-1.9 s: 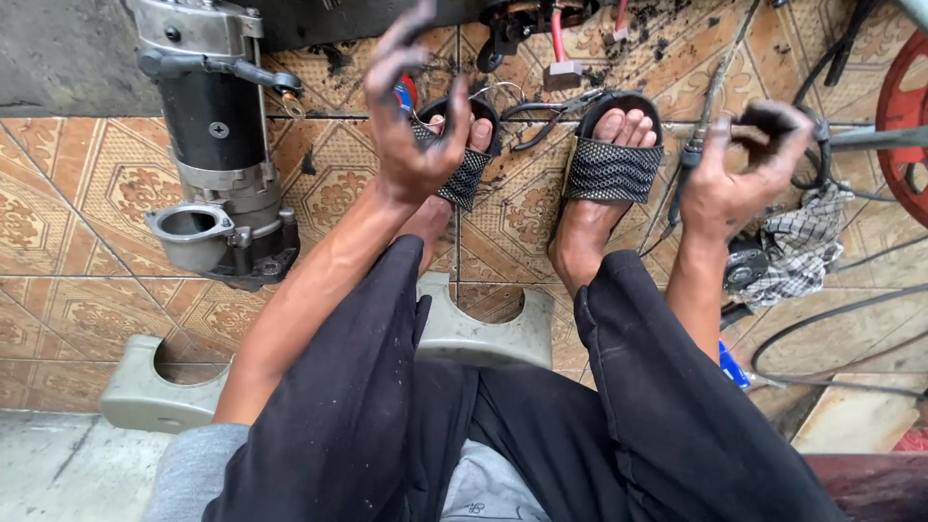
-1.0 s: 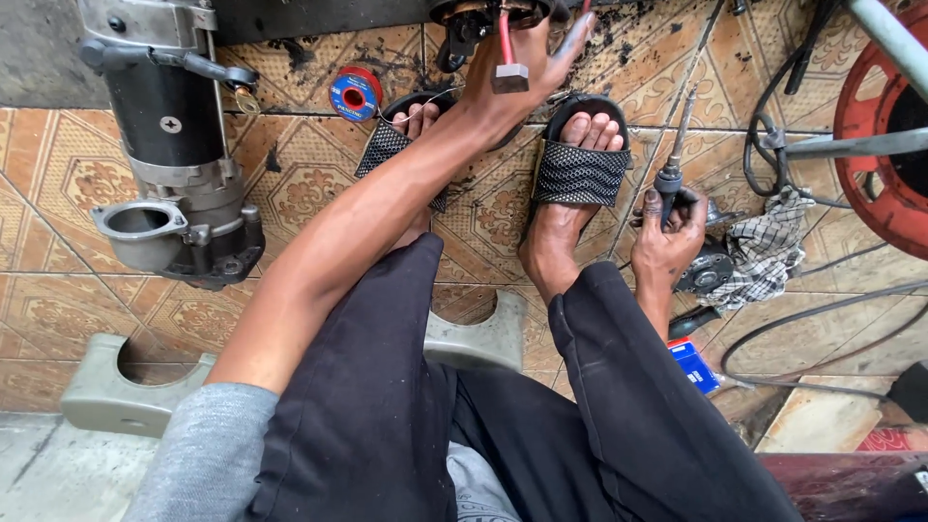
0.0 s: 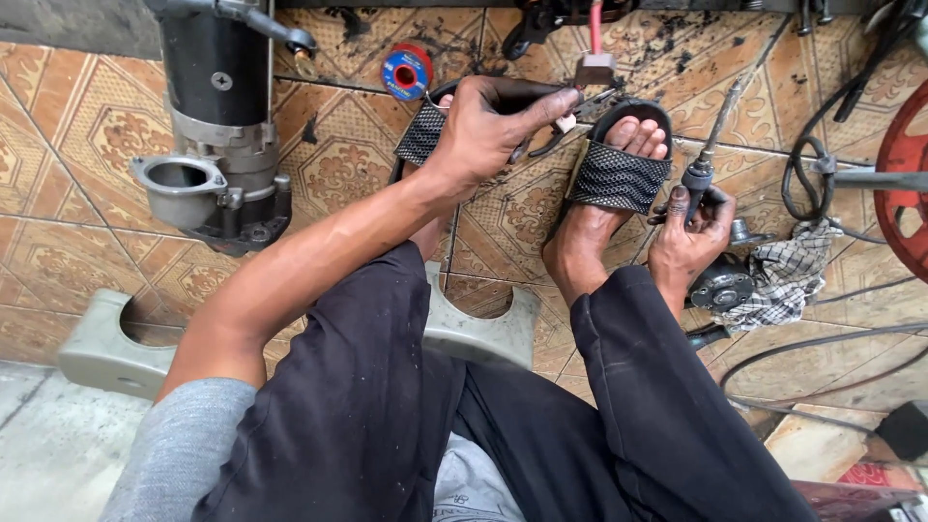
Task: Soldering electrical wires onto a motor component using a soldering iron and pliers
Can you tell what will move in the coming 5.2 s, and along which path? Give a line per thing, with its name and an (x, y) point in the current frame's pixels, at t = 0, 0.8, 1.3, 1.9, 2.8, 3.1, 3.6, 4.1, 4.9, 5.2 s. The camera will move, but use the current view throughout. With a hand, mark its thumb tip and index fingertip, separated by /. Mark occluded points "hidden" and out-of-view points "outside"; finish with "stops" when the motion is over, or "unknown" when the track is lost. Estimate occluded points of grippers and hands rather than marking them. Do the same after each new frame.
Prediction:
soldering iron with dark handle: (697, 173) (670, 156) (678, 160) (685, 165) (686, 173) (689, 174) (699, 177) (704, 179) (704, 92) (693, 45)
needle-nose pliers: (568, 119) (568, 119) (568, 119) (568, 119) (568, 119) (568, 119) (564, 121) (550, 161) (548, 153) (534, 151)
small carbon brush with red lead wire: (570, 110) (524, 65) (547, 64) (572, 65) (598, 66) stops
left hand: (575, 101)/(574, 96) (530, 67)/(531, 60) (547, 69)/(542, 67) (595, 73)/(587, 55) (555, 150)/(556, 120) (541, 136)/(543, 127) (557, 146)/(541, 124) (558, 204)/(532, 191) (541, 181)/(507, 181) (528, 171)/(503, 181)
right hand: (685, 187)/(696, 192) (660, 173)/(674, 173) (666, 176)/(678, 179) (673, 179)/(686, 181) (687, 192)/(685, 187) (695, 196)/(686, 183) (703, 202)/(696, 190) (710, 203)/(697, 191) (582, 173)/(605, 161) (614, 68)/(696, 42)

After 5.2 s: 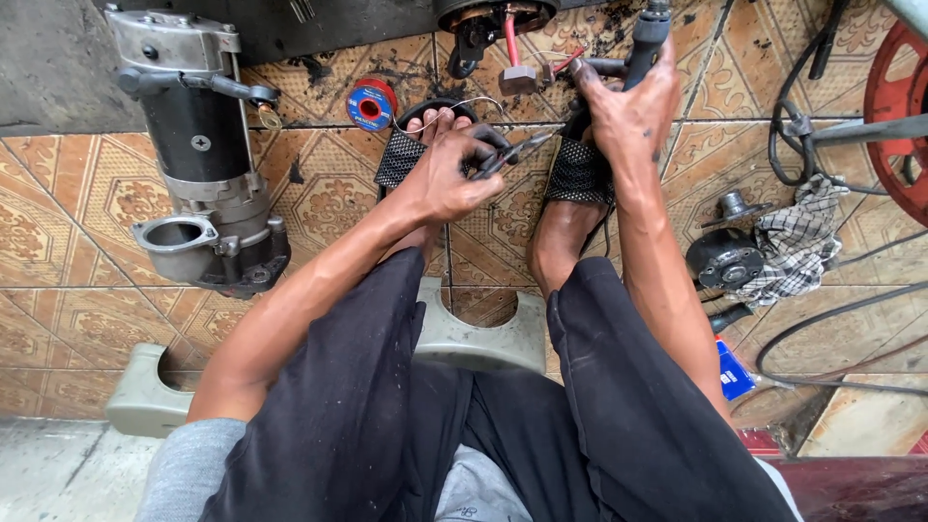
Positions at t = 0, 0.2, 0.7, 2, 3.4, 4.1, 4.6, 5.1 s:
soldering iron with dark handle: (652, 26) (649, 17) (688, 39) (723, 71) (653, 63) (626, 70) (611, 74) (621, 133)
needle-nose pliers: (508, 155) (505, 144) (509, 119) (526, 132) (493, 202) (524, 191) (507, 190) (445, 160)
small carbon brush with red lead wire: (563, 65) (561, 65) (575, 82) (600, 100) (582, 176) (570, 195) (557, 183) (479, 141)
left hand: (502, 176)/(481, 189) (509, 161)/(488, 169) (536, 128)/(506, 97) (524, 137)/(514, 114) (478, 207)/(480, 213) (520, 212)/(510, 206) (510, 201)/(464, 213) (445, 200)/(443, 163)
right hand: (579, 61)/(657, 22) (565, 48)/(646, 20) (591, 67)/(644, 55) (620, 92)/(676, 88) (598, 165)/(629, 117) (583, 181)/(598, 130) (567, 166)/(593, 123) (643, 168)/(626, 142)

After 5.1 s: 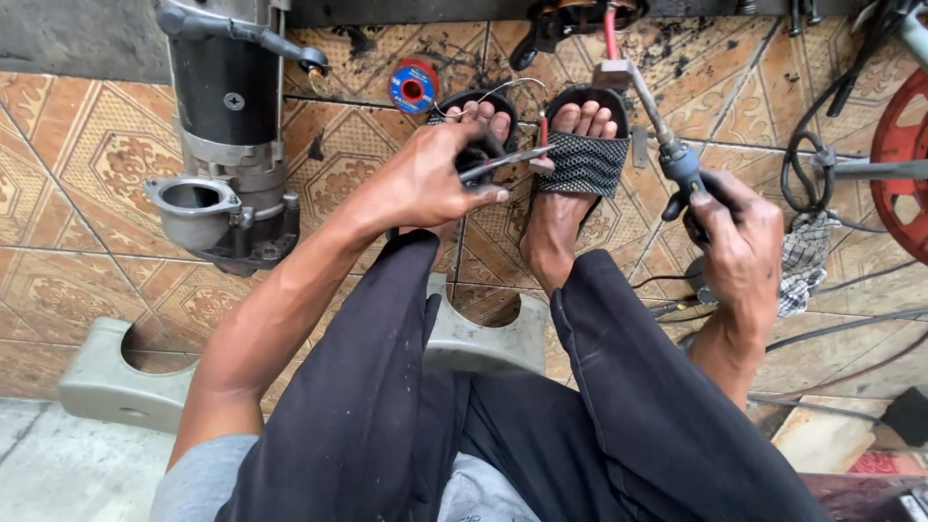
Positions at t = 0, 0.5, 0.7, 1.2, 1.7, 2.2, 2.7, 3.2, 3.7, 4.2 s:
soldering iron with dark handle: (679, 160) (643, 156) (644, 156) (643, 155) stops
needle-nose pliers: (496, 162) (488, 153) (494, 151) (493, 146) (495, 142) (504, 137) (508, 127) (510, 120) (509, 118) (510, 112)
small carbon brush with red lead wire: (542, 148) (531, 145) (539, 142) (538, 139) (541, 134) (552, 126) (557, 113) (558, 109) stops
left hand: (502, 200)/(501, 164) (487, 169)/(489, 133) (497, 164)/(481, 148) (499, 163)/(480, 140) (501, 160)/(482, 141) (508, 152)/(482, 147) (511, 141)/(483, 139) (517, 134)/(481, 135) (516, 131)/(477, 132) (517, 125)/(478, 131)
right hand: (699, 194)/(679, 169) (662, 179)/(661, 155) (661, 177)/(663, 151) (658, 174)/(660, 148) (660, 173)/(660, 146) (657, 174)/(665, 150) (658, 173)/(664, 148) (661, 173)/(665, 150) (665, 166)/(652, 151) (666, 164)/(649, 150)

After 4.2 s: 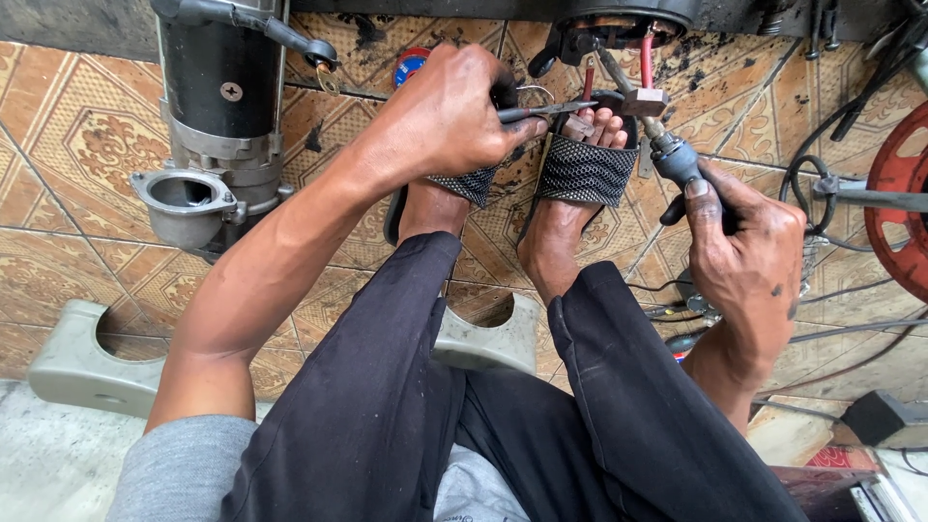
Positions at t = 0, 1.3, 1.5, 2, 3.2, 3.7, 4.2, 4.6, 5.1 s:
soldering iron with dark handle: (674, 158) (692, 166) (692, 166) (688, 162) (702, 150) stops
needle-nose pliers: (532, 112) (536, 91) (536, 87) (536, 86) (538, 82) (537, 80) (536, 81) (533, 91) (523, 97)
small carbon brush with red lead wire: (586, 103) (591, 85) (593, 81) (594, 82) (592, 80) (592, 79) (591, 80) (590, 81) (583, 83)
left hand: (539, 126)/(496, 130) (548, 115)/(481, 107) (550, 112)/(487, 104) (552, 112)/(483, 96) (554, 103)/(512, 79) (555, 97)/(558, 12) (553, 100)/(554, 32) (564, 123)/(489, 112) (537, 117)/(475, 121)
right hand: (699, 179)/(678, 159) (716, 189)/(705, 168) (718, 188)/(703, 167) (715, 185)/(706, 158) (729, 174)/(730, 142) stops

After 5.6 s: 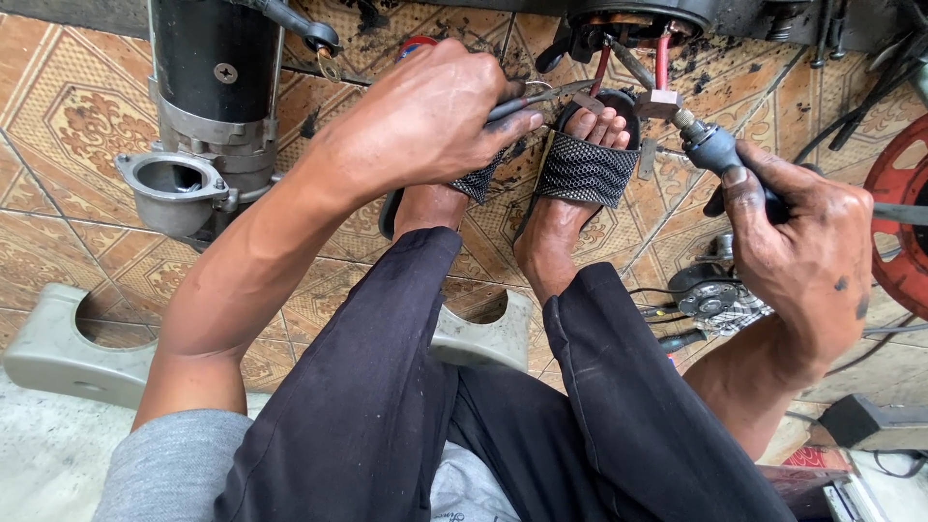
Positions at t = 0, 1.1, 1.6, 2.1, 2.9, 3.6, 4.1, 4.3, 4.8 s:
needle-nose pliers: (529, 99) (591, 83) (564, 142) (546, 145) stops
small carbon brush with red lead wire: (597, 80) (596, 67) (591, 71) (575, 64) (585, 57) (596, 44) (588, 51) (584, 53) (577, 59)
left hand: (536, 121)/(490, 119) (580, 110)/(611, 75) (575, 136)/(579, 115) (490, 73)/(504, 71) (574, 67)/(569, 56) (596, 42)/(571, 57) stops

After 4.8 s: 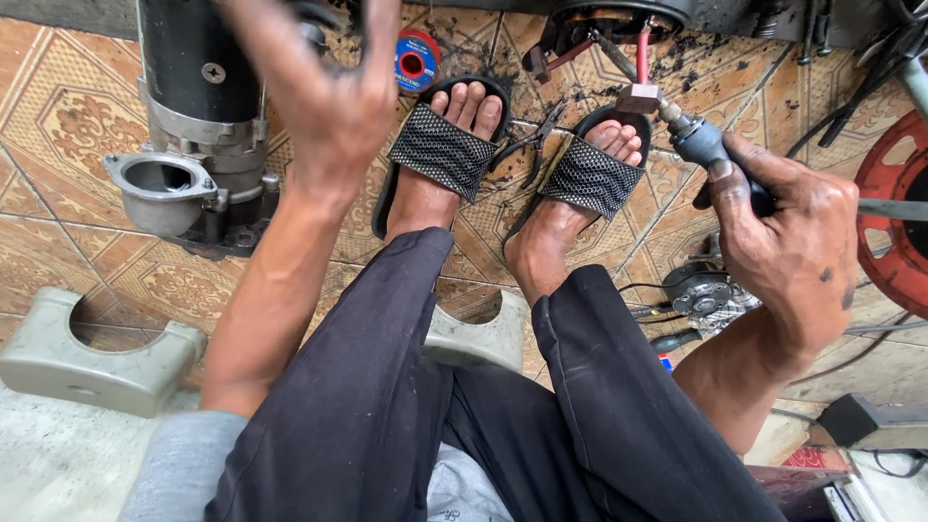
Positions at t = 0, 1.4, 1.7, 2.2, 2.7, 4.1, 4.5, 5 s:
needle-nose pliers: (532, 142) (460, 88) (464, 70) (434, 10) (471, 36) (483, 46) (506, 72) (529, 76)
small carbon brush with red lead wire: (558, 61) (558, 61) (558, 61) (558, 61) (558, 61) (562, 59) (570, 74) (579, 68)

